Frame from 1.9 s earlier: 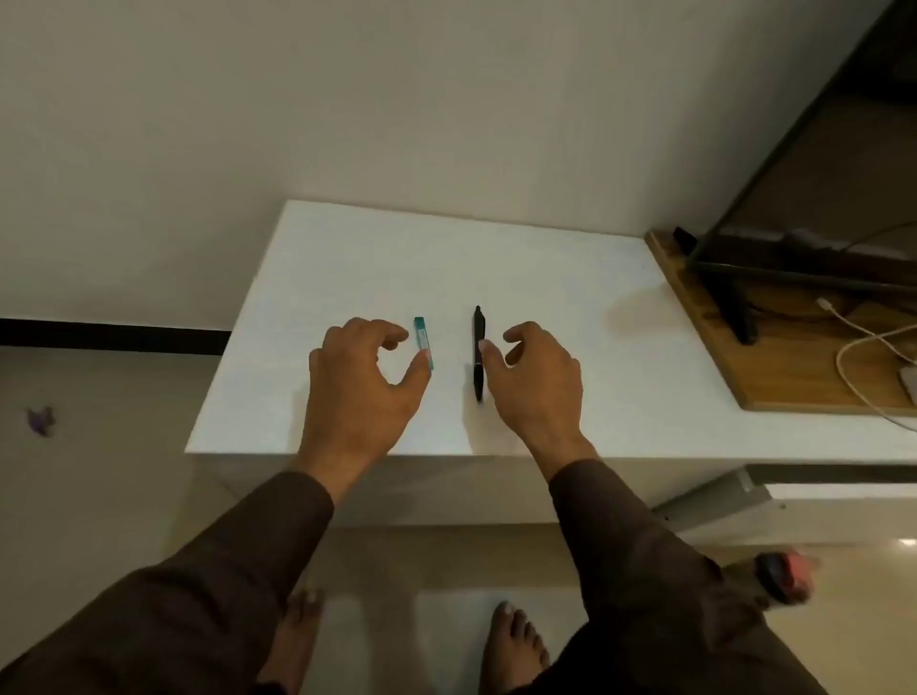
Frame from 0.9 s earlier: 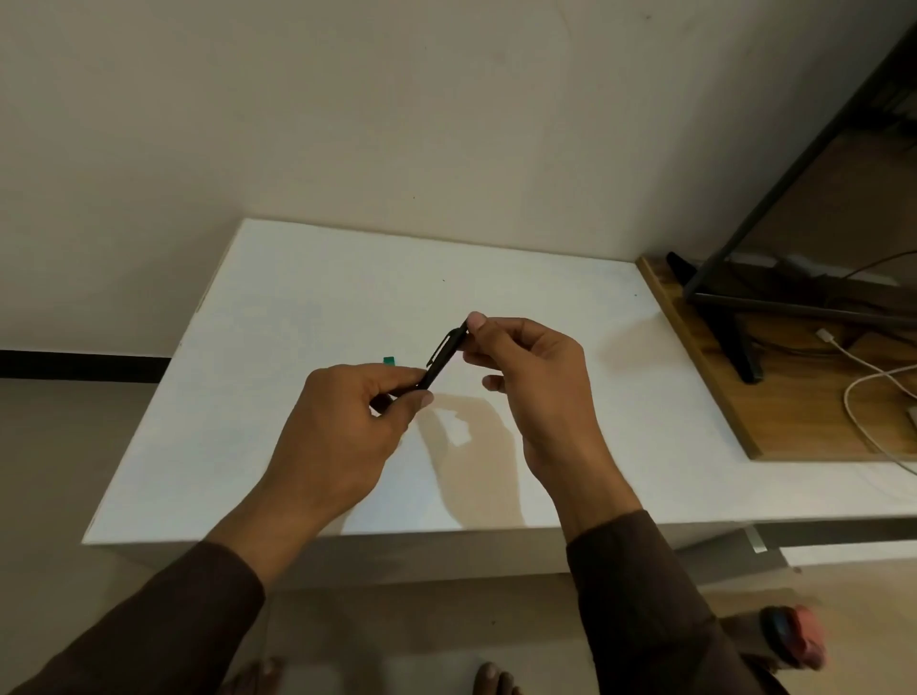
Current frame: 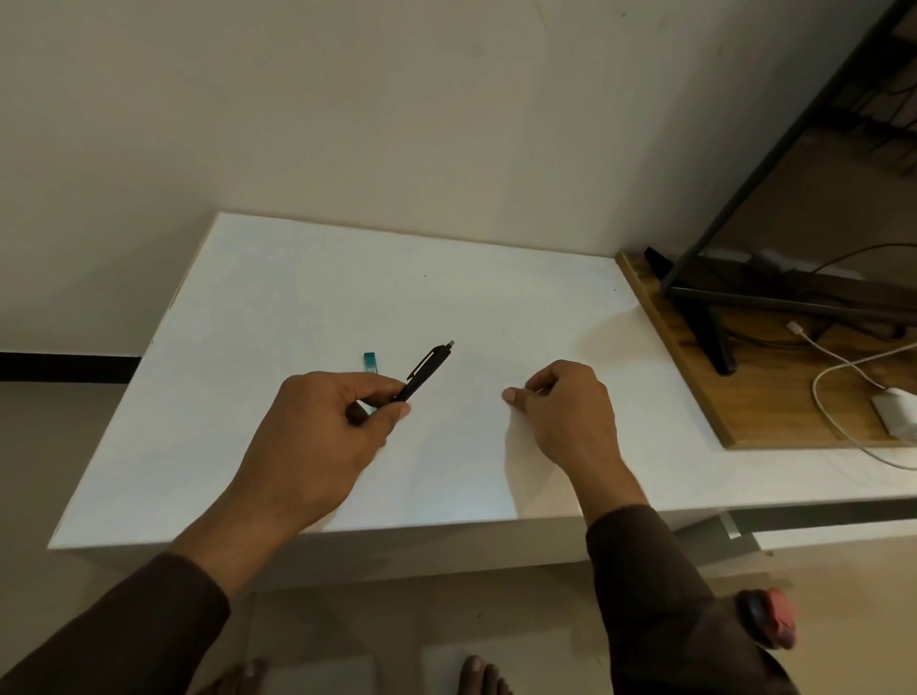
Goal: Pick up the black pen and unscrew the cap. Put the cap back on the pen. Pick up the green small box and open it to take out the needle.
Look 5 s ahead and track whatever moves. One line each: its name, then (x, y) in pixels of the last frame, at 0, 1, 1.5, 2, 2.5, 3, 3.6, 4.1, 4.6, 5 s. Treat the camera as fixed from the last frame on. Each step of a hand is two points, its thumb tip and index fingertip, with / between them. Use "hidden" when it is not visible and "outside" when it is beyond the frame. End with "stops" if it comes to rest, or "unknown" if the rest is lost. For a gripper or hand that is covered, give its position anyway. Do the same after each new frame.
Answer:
black pen (mechanical pencil): (403, 396) (403, 389) (406, 402) (419, 415) (446, 411) (463, 408) hidden hidden (447, 431) (447, 431)
small green lead box: (370, 367) (370, 367) (370, 367) (370, 367) (370, 367) (373, 386) (393, 368) (407, 394) (417, 396) (442, 394)
green lead box lid: (370, 358) (370, 358) (370, 358) (370, 358) (370, 358) (371, 359) (404, 335) (394, 351) (374, 345) hidden
left hand: (404, 401)/(418, 391) (408, 397)/(416, 391) (410, 399)/(412, 392) (428, 407)/(424, 397) (415, 394)/(398, 375) (384, 387)/(359, 415) (410, 387)/(385, 394) (378, 339)/(388, 341) (361, 341)/(369, 342) (337, 398)/(339, 401)
right hand: (507, 388)/(528, 390) (533, 383)/(542, 405) (516, 422)/(538, 436) (458, 361)/(467, 405) (443, 375)/(454, 407) (457, 381)/(476, 408) (416, 350)/(413, 363) (406, 372)/(393, 371) (419, 379)/(406, 384) (440, 374)/(430, 378)

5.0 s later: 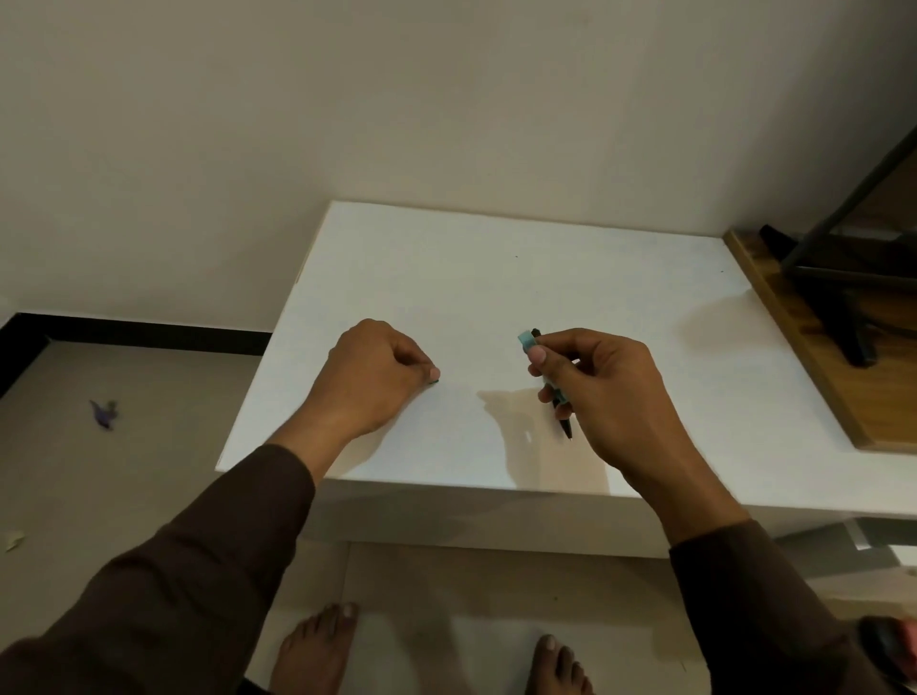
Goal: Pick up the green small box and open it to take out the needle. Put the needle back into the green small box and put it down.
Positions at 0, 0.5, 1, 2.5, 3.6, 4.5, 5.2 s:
small green lead box: (542, 363) (522, 350) (552, 359) (546, 364) (393, 300) (502, 337) (502, 335)
green lead box lid: hidden hidden hidden (436, 376) (433, 374) (519, 308) (525, 315)
thin needle-like pencil lead: hidden hidden hidden (482, 315) (408, 345) (506, 386) (501, 377)
left hand: (434, 367)/(436, 370) (465, 351)/(481, 349) (498, 369)/(514, 363) (455, 298)/(460, 312) (389, 319)/(388, 321) (489, 359)/(491, 372) (482, 353)/(484, 363)
right hand: (536, 347)/(526, 350) (526, 346)/(521, 339) (524, 351)/(517, 344) (547, 354)/(546, 334) (436, 369)/(430, 358) (532, 308)/(528, 300) (534, 313)/(530, 311)

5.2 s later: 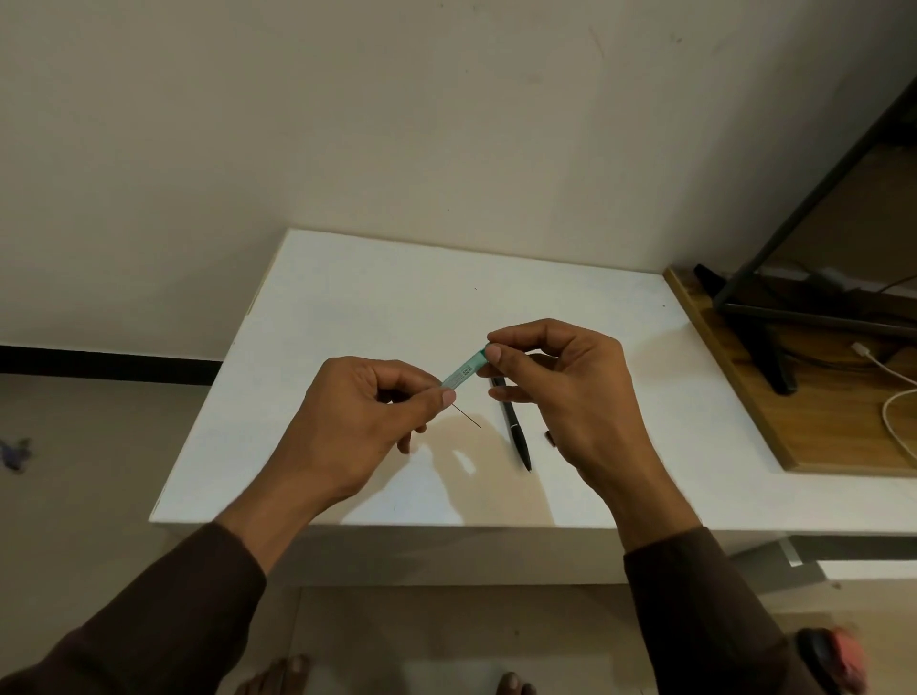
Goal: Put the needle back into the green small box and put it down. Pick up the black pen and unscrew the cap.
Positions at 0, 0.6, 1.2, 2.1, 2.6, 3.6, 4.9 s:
black pen (mechanical pencil): (510, 416) (510, 416) (510, 416) (510, 416) (516, 406) (500, 379) (490, 379)
small green lead box: (464, 371) (455, 364) (401, 422) (408, 412) (412, 405) stops
green lead box lid: (487, 353) (476, 337) (401, 393) (406, 394) (408, 395) hidden hidden
thin needle-like pencil lead: (464, 413) (447, 412) (380, 398) (556, 364) (554, 351) (550, 323) hidden
left hand: (445, 389)/(447, 399) (424, 391)/(433, 392) (358, 376)/(358, 389) (499, 389)/(485, 413) (519, 397)/(505, 422) (479, 386)/(502, 371) (477, 383)/(500, 370)
right hand: (496, 349)/(491, 346) (481, 350)/(479, 330) (415, 384)/(411, 377) (552, 375)/(550, 347) (582, 366)/(579, 356) (575, 314)/(579, 305) (550, 319)/(551, 312)

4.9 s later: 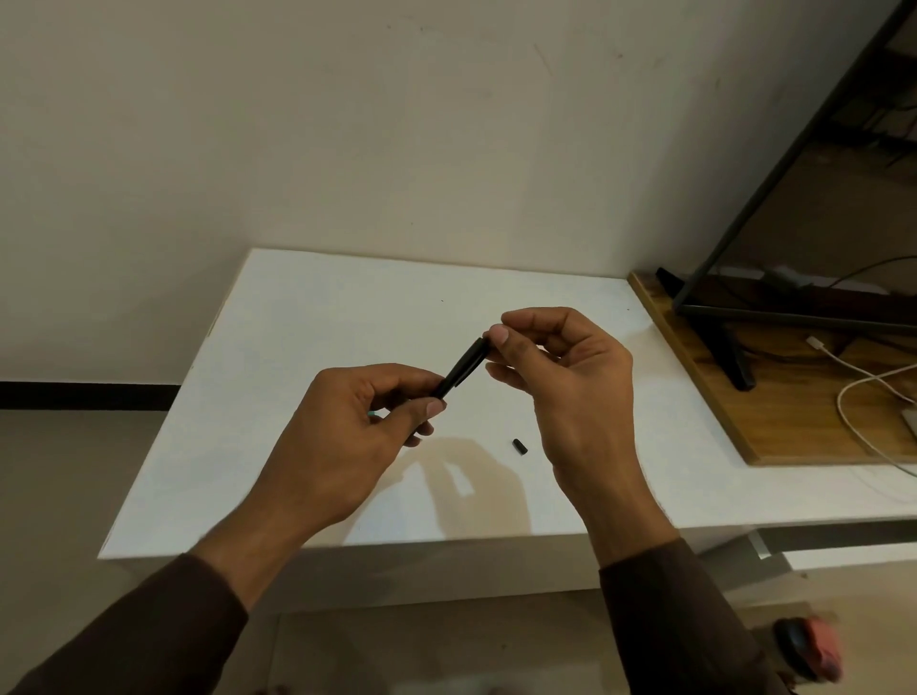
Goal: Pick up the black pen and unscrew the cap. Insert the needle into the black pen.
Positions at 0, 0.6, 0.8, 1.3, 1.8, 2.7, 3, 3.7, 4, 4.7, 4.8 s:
tiny pencil eraser plug: (546, 446) (546, 446) (546, 446) (546, 446) (542, 443) (479, 341) (486, 343) hidden hidden hidden hidden
left hand: (435, 397)/(454, 383) (427, 398)/(445, 382) (429, 398)/(447, 382) (421, 406)/(435, 396) (440, 413)/(454, 401) (421, 405)/(439, 390) (423, 404)/(441, 390) (423, 408)/(441, 394) (419, 405)/(439, 394) (416, 408)/(446, 399) (417, 409)/(446, 397)
right hand: (503, 330)/(504, 322) (499, 337)/(490, 331) (498, 339)/(487, 332) (566, 380)/(563, 380) (547, 441)/(543, 441) (498, 337)/(484, 332) (499, 345)/(485, 342) (502, 349)/(486, 352) (496, 347)/(486, 356) (488, 372)/(477, 366) (488, 374)/(478, 370)

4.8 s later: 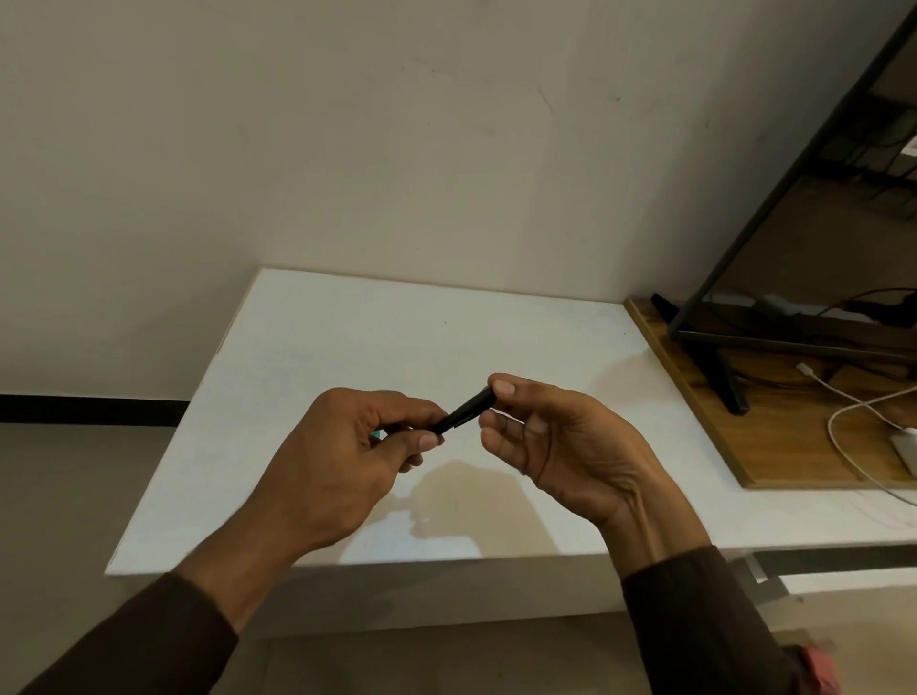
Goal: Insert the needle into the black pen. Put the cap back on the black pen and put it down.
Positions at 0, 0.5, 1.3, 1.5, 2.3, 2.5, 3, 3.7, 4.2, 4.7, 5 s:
black pen (mechanical pencil): (437, 427) (431, 428) (422, 425) (420, 418) (419, 419) (418, 422) (426, 426) (498, 388) (542, 390) (556, 391) (561, 388)
small black pen cap: (521, 466) (521, 466) (496, 394) (488, 373) (470, 368) (464, 377) (480, 365) (549, 321) (616, 353) (631, 355) (638, 354)
thin needle-like pencil lead: hidden hidden hidden hidden hidden hidden hidden (435, 465) (460, 433) (471, 434) (471, 435)
left hand: (424, 427)/(454, 416) (421, 427)/(444, 419) (412, 426)/(434, 414) (409, 424)/(428, 414) (406, 424)/(423, 412) (402, 427)/(424, 418) (410, 425)/(435, 416) (397, 395)/(412, 388) (382, 370)/(415, 394) (403, 401)/(432, 424) (420, 443)/(447, 461)
right hand: (494, 395)/(484, 390) (520, 377)/(502, 377) (508, 448)/(509, 450) (497, 372)/(495, 355) (482, 369)/(475, 358) (477, 375)/(469, 365) (478, 349)/(432, 378) (539, 316)/(508, 343) (615, 338)/(579, 380) (627, 341)/(596, 380) (637, 337)/(601, 380)

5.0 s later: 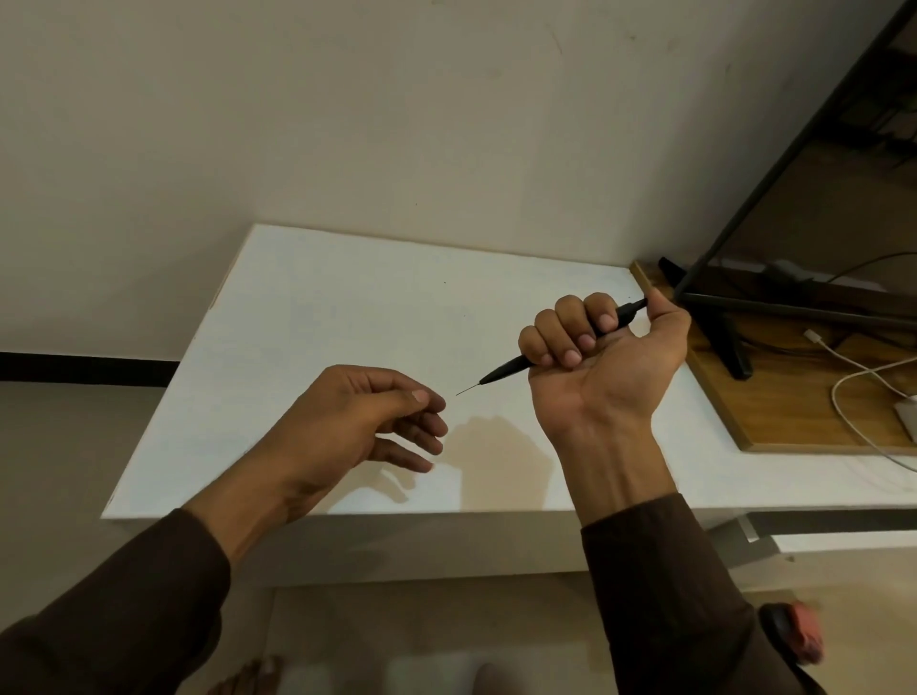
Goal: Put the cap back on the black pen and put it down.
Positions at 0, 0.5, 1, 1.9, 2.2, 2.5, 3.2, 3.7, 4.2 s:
black pen (mechanical pencil): (560, 342) (561, 342) (554, 345) (535, 347) (516, 345) (502, 331) (522, 383) (499, 418) (456, 414)
small black pen cap: (640, 304) (641, 302) (629, 302) (607, 301) (580, 291) (561, 276) (543, 320) (507, 367) (448, 358)
small green lead box: (359, 424) (359, 424) (359, 424) (359, 424) (359, 424) (359, 424) (359, 424) (374, 407) (398, 395)
green lead box lid: hidden hidden hidden hidden hidden hidden (366, 386) (381, 383) (405, 374)
left hand: (415, 397)/(443, 415) (418, 415)/(453, 422) (423, 421)/(454, 426) (436, 423)/(461, 421) (432, 420)/(449, 425) (419, 407)/(436, 410) (375, 446)/(358, 365) (390, 437)/(380, 363) (412, 423)/(402, 354)
right hand: (641, 291)/(601, 333) (639, 291)/(601, 332) (626, 292)/(595, 331) (603, 290)/(575, 331) (586, 283)/(538, 311) (539, 284)/(495, 288) (531, 327)/(534, 350) (486, 375)/(506, 406) (440, 367)/(464, 398)

